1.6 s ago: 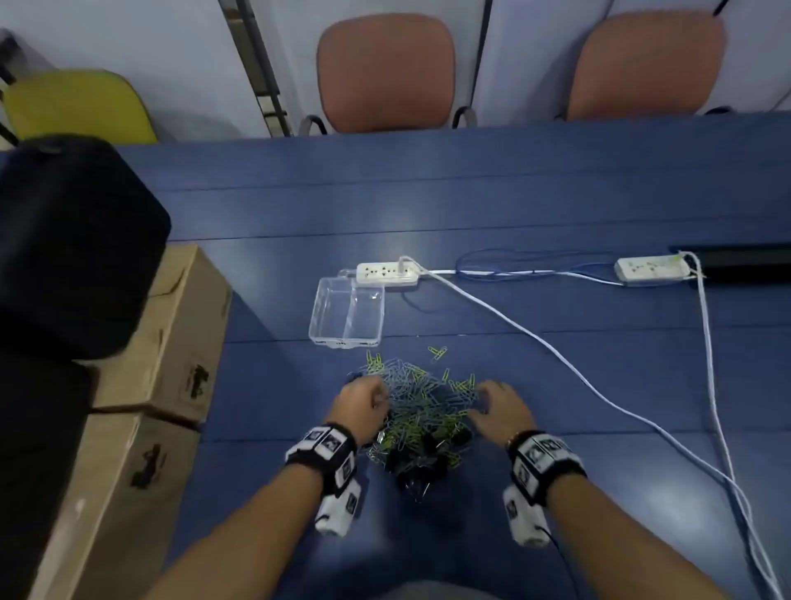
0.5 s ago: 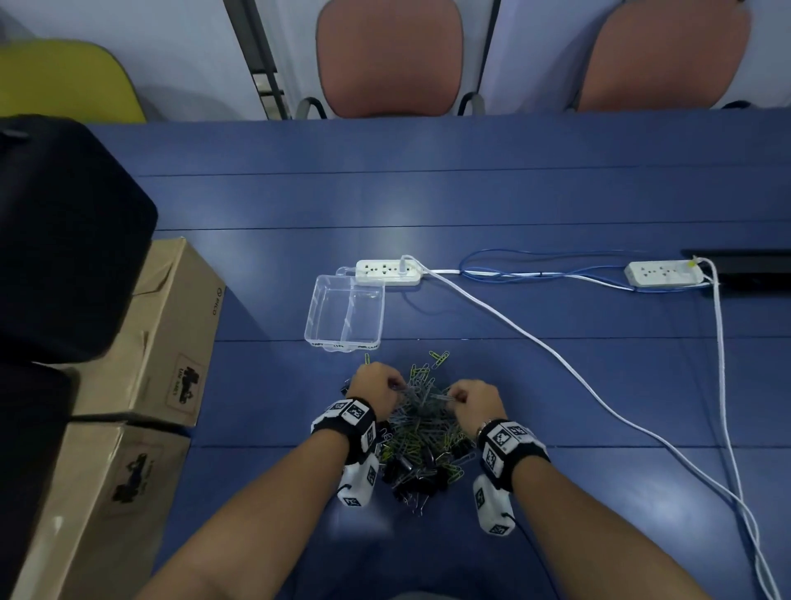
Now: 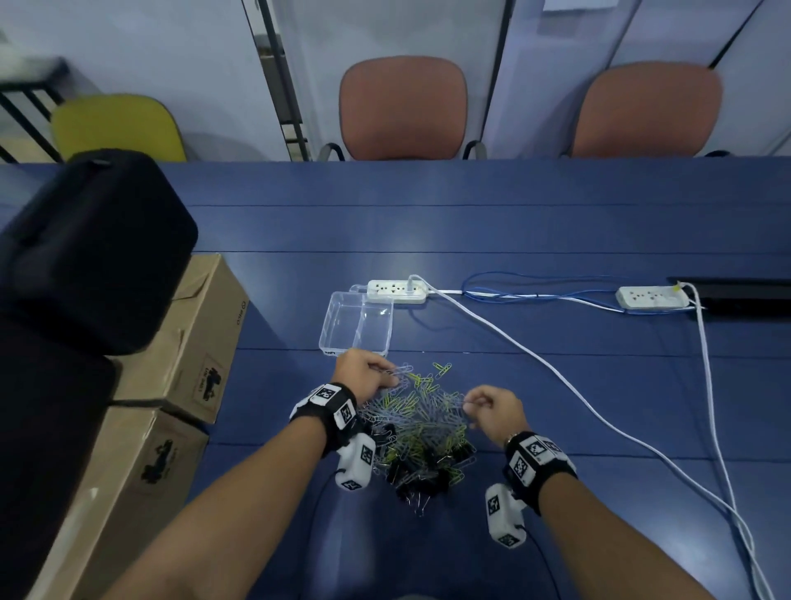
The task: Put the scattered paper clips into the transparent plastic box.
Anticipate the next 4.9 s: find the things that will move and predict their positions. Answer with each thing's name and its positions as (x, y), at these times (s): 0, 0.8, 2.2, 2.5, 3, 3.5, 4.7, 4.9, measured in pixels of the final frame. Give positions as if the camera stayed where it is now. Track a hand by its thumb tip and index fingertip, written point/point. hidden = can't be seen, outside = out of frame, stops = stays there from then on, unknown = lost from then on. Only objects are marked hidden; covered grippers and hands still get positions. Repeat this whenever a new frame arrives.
pile of mixed paper clips and binder clips: (420, 435) (420, 435) (420, 435) (420, 435) (420, 442) (405, 439) stops
bunch of paper clips: (398, 372) (340, 309) (342, 320) (342, 320) (342, 320) (342, 320) hidden hidden
bunch of paper clips: (460, 401) (410, 338) hidden hidden hidden hidden hidden hidden
bunch of paper clips: hidden hidden hidden hidden hidden (405, 398) (341, 292) (336, 275)
bunch of paper clips: hidden hidden hidden hidden hidden (437, 407) (412, 373) (401, 359)
left hand: (397, 385)/(393, 374) (345, 311)/(340, 303) (344, 330)/(349, 330) (386, 386)/(394, 383) (391, 415)/(403, 402) (401, 406)/(405, 401) (343, 296)/(335, 290) (337, 285)/(331, 280)
right hand: (470, 410)/(467, 410) (423, 345)/(421, 340) (384, 318)/(380, 321) (447, 388)/(444, 379) (430, 423)/(443, 400) (444, 415)/(438, 415) (418, 376)/(419, 371) (407, 361)/(408, 358)

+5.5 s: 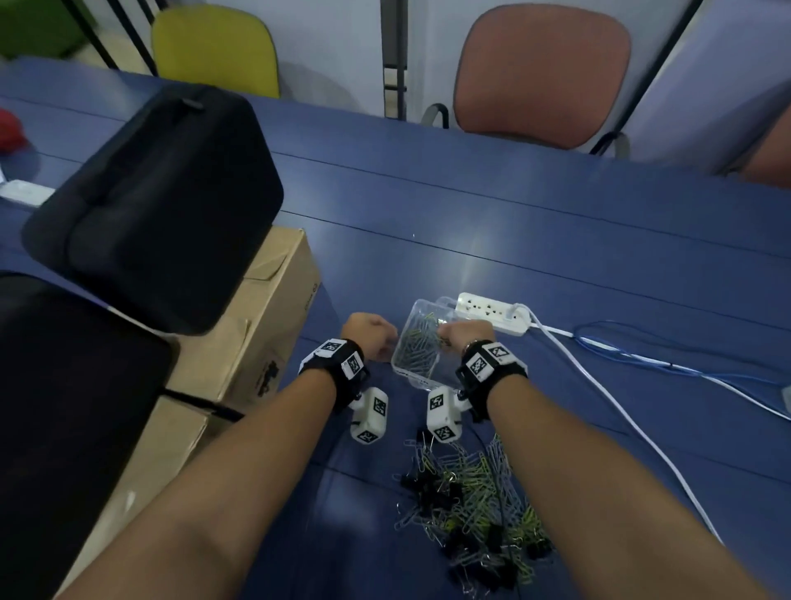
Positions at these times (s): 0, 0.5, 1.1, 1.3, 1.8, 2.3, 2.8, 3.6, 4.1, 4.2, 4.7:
pile of mixed paper clips and binder clips: (472, 510) (472, 510) (491, 522) (489, 521) (475, 511) (475, 511) (475, 511) (475, 511) (475, 511) (475, 511) (485, 514)
bunch of paper clips: hidden hidden hidden hidden (490, 478) (488, 438) (450, 362) hidden hidden hidden hidden
bunch of paper clips: hidden hidden hidden hidden (517, 490) (544, 475) (529, 444) (444, 321) hidden hidden hidden
left hand: (394, 338)/(396, 341) (424, 365)/(428, 368) (479, 525)/(485, 457) (477, 506)/(482, 469) (472, 478)/(487, 485) (484, 453)/(478, 441) (450, 386)/(444, 373) (408, 344)/(414, 336) (396, 349)/(402, 343) (408, 356)/(416, 351) (484, 507)/(479, 422)
right hand: (439, 330)/(441, 334) (466, 348)/(462, 345) (486, 524)/(517, 483) (504, 512)/(511, 497) (517, 497)/(516, 492) (543, 490)/(540, 495) (528, 460)/(527, 459) (449, 318)/(448, 317) (431, 337)/(432, 334) (448, 342)/(442, 340) (524, 459)/(530, 424)

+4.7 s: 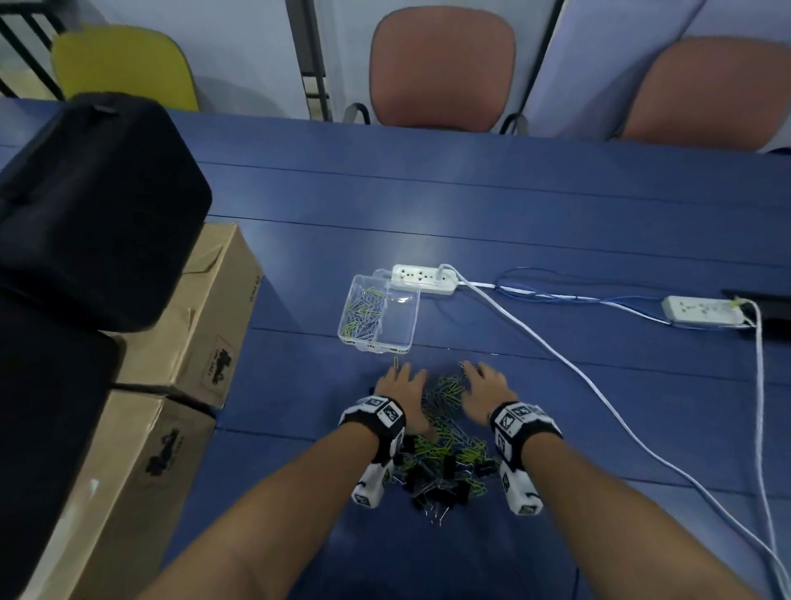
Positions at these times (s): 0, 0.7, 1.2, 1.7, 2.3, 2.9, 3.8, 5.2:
bunch of paper clips: hidden hidden (429, 406) (407, 361) (360, 301) hidden hidden hidden
bunch of paper clips: hidden hidden (468, 406) (459, 382) (423, 328) (364, 298) hidden hidden
left hand: (434, 438)/(423, 370) (417, 417)/(418, 412) (425, 405)/(427, 404) (405, 363)/(401, 360) (360, 306)/(356, 303) (343, 310)/(350, 308) (417, 396)/(401, 359) (431, 407)/(433, 409)
right hand: (464, 393)/(467, 365) (456, 424)/(453, 419) (470, 417)/(475, 424) (460, 396)/(463, 399) (420, 342)/(421, 346) (360, 297)/(370, 296) (468, 389)/(469, 354) (474, 422)/(471, 424)

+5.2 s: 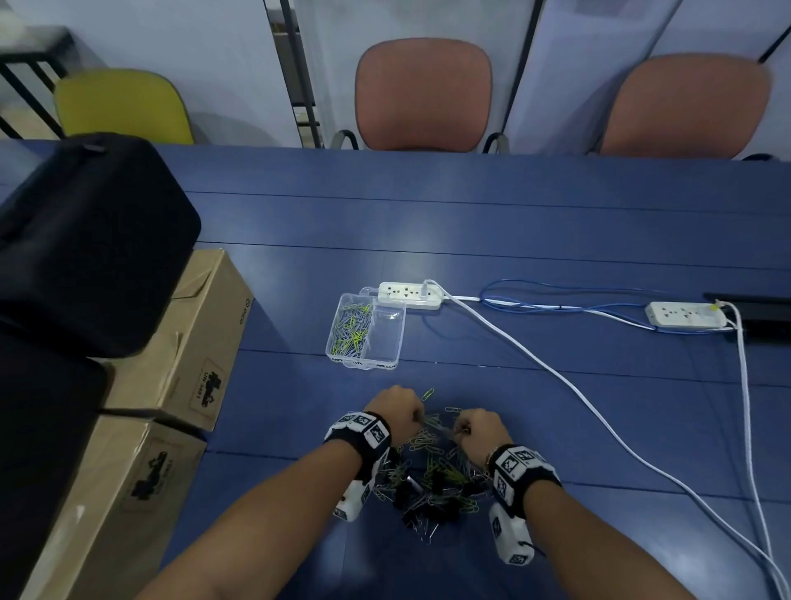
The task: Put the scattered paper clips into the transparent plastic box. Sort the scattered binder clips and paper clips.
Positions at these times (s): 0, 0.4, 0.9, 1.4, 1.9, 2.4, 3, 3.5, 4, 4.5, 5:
bunch of paper clips: (425, 418) (418, 389) (352, 337) hidden hidden hidden hidden hidden hidden hidden hidden
bunch of paper clips: (451, 430) (459, 420) (425, 376) (369, 310) (350, 310) hidden hidden hidden hidden hidden hidden
black binder clip: hidden hidden hidden hidden hidden hidden (381, 424) (336, 391) (343, 406) (298, 433) (283, 442)
left hand: (417, 421)/(420, 423) (401, 394)/(401, 391) (349, 337)/(345, 335) (343, 326)/(346, 329) (325, 345)/(335, 340) (326, 340)/(336, 332) (381, 433)/(392, 426) (329, 386)/(332, 381) (325, 403)/(329, 398) (292, 414)/(298, 405) (394, 488)/(399, 441)
right hand: (462, 435)/(458, 437) (468, 428)/(468, 429) (431, 383)/(435, 381) (376, 323)/(374, 320) (348, 297)/(352, 298) (350, 314)/(347, 307) (406, 359)/(402, 356) (472, 445)/(467, 423) (478, 458)/(472, 438) (475, 465)/(469, 447) (448, 536)/(441, 489)

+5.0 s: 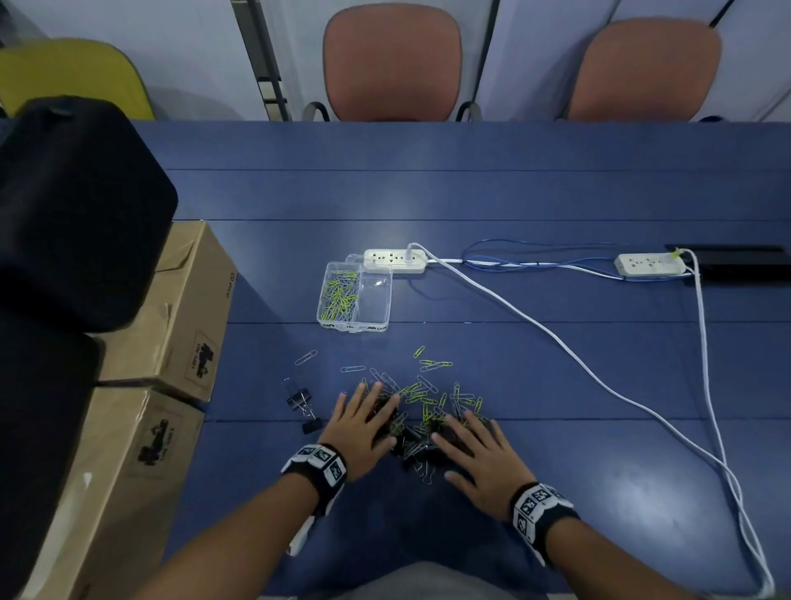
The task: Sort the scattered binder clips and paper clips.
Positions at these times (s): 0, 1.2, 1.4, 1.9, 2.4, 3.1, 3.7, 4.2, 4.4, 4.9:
pile of mixed paper clips and binder clips: (420, 418) (414, 416) (425, 418) (417, 422) (400, 417) (405, 422) (405, 419) (406, 413) (405, 409) (393, 399)
left hand: (394, 436)/(395, 394) (407, 435)/(377, 382) (409, 461)/(377, 382) (386, 453)/(382, 383) (353, 440)/(349, 396) (346, 364)/(313, 342) (391, 413)/(391, 371) (375, 393)/(384, 397) (376, 393)/(382, 398) (372, 362)/(376, 358)
right hand: (447, 473)/(438, 432) (434, 448)/(450, 406) (444, 464)/(457, 414) (454, 442)/(462, 409) (432, 441)/(431, 411) (463, 387)/(476, 358) (420, 403)/(414, 368) (441, 398)/(425, 388) stops

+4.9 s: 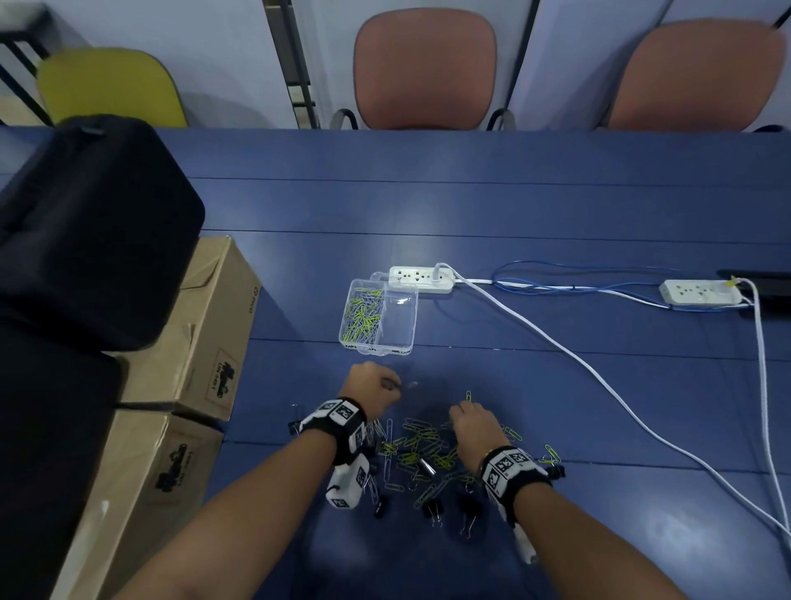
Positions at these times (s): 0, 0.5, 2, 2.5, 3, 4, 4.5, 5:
pile of mixed paper clips and binder clips: (424, 460) (424, 460) (424, 460) (435, 481) (430, 474) (426, 466) stops
bunch of paper clips: (404, 386) (358, 320) hidden hidden hidden hidden hidden hidden
bunch of paper clips: hidden hidden hidden hidden (416, 443) (410, 402) (370, 333) hidden
bunch of paper clips: hidden hidden hidden hidden (446, 454) (453, 421) (442, 385) (392, 328)
left hand: (395, 391)/(399, 386) (355, 323)/(357, 322) (406, 476)/(421, 415) (400, 502)/(416, 422) (399, 473)/(400, 449) (404, 414)/(401, 415) (369, 346)/(360, 355) (366, 336)/(365, 333)
right hand: (466, 435)/(454, 416) (449, 381)/(446, 384) (492, 410)/(493, 406) (442, 492)/(446, 418) (457, 466)/(449, 451) (461, 428)/(459, 432) (448, 393)/(445, 394) (395, 333)/(394, 330)

